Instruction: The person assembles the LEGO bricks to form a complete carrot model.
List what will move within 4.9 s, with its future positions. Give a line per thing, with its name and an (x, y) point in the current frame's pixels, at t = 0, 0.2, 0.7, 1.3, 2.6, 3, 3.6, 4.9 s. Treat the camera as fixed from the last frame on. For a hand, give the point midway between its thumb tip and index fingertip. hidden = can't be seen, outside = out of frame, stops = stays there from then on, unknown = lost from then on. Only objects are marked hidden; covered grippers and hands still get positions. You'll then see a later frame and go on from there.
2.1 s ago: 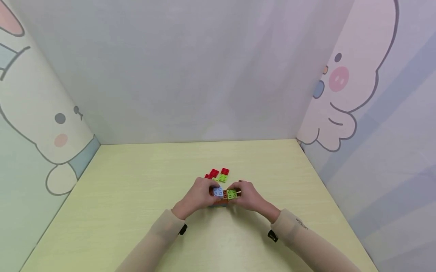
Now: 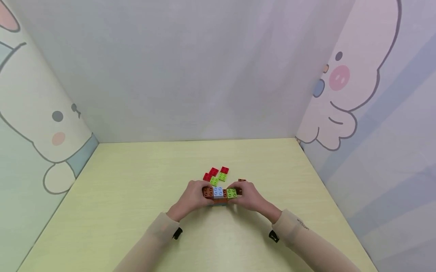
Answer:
brown square brick: (242, 181) (242, 181) (242, 181) (242, 183) (231, 188) (230, 191) stops
right hand: (227, 199) (228, 199) (234, 198) (240, 185) (228, 192) (226, 195) stops

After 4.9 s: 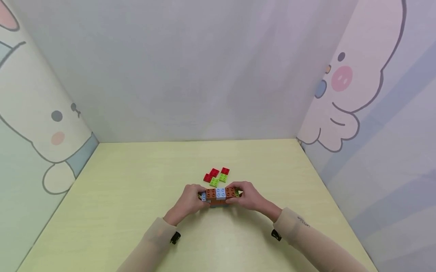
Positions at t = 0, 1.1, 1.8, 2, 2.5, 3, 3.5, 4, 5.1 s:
dark blue square brick: hidden (193, 197) (190, 197) (190, 196) (196, 189) (207, 188) (215, 190) stops
left hand: (210, 202) (196, 198) (191, 202) (190, 201) (198, 193) (211, 192) (218, 194) stops

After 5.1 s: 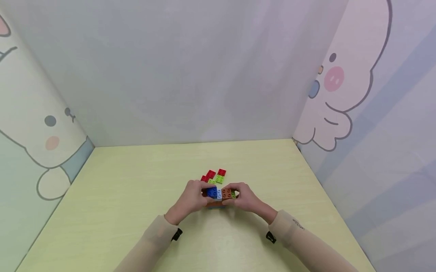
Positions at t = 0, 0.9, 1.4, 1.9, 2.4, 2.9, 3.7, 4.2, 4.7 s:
lime green square brick: (194, 194) (194, 194) (194, 194) (194, 196) (189, 191) (205, 181) (223, 190) stops
left hand: (215, 197) (209, 197) (194, 197) (194, 200) (190, 194) (208, 185) (226, 194) stops

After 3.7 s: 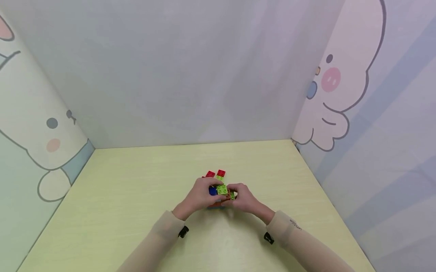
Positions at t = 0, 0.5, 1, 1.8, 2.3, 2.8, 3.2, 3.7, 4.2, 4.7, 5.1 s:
left hand: (225, 194) (224, 197) (224, 196) (210, 192) (202, 180) (202, 182) (203, 183) (203, 183) (203, 185) (199, 185) (199, 185)

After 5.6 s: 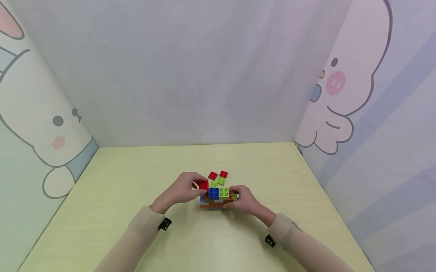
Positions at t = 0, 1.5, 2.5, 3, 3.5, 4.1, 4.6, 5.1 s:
red square plate: (223, 174) (223, 174) (223, 174) (223, 174) (223, 174) (228, 176) (232, 176) (228, 186)
left hand: (207, 190) (213, 197) (212, 201) stops
right hand: (224, 204) (223, 203) (223, 204) (234, 201) (231, 177) (229, 180) (231, 180) (227, 191)

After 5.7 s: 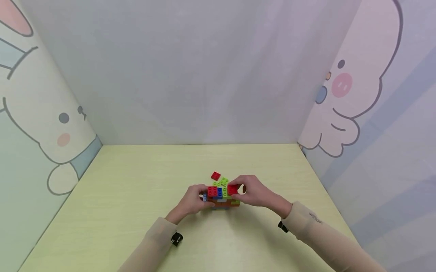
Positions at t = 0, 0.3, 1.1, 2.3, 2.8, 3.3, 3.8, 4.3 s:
left hand: (215, 202) (215, 203) (215, 203) (215, 202) (215, 202) (212, 204) (208, 182) (215, 178)

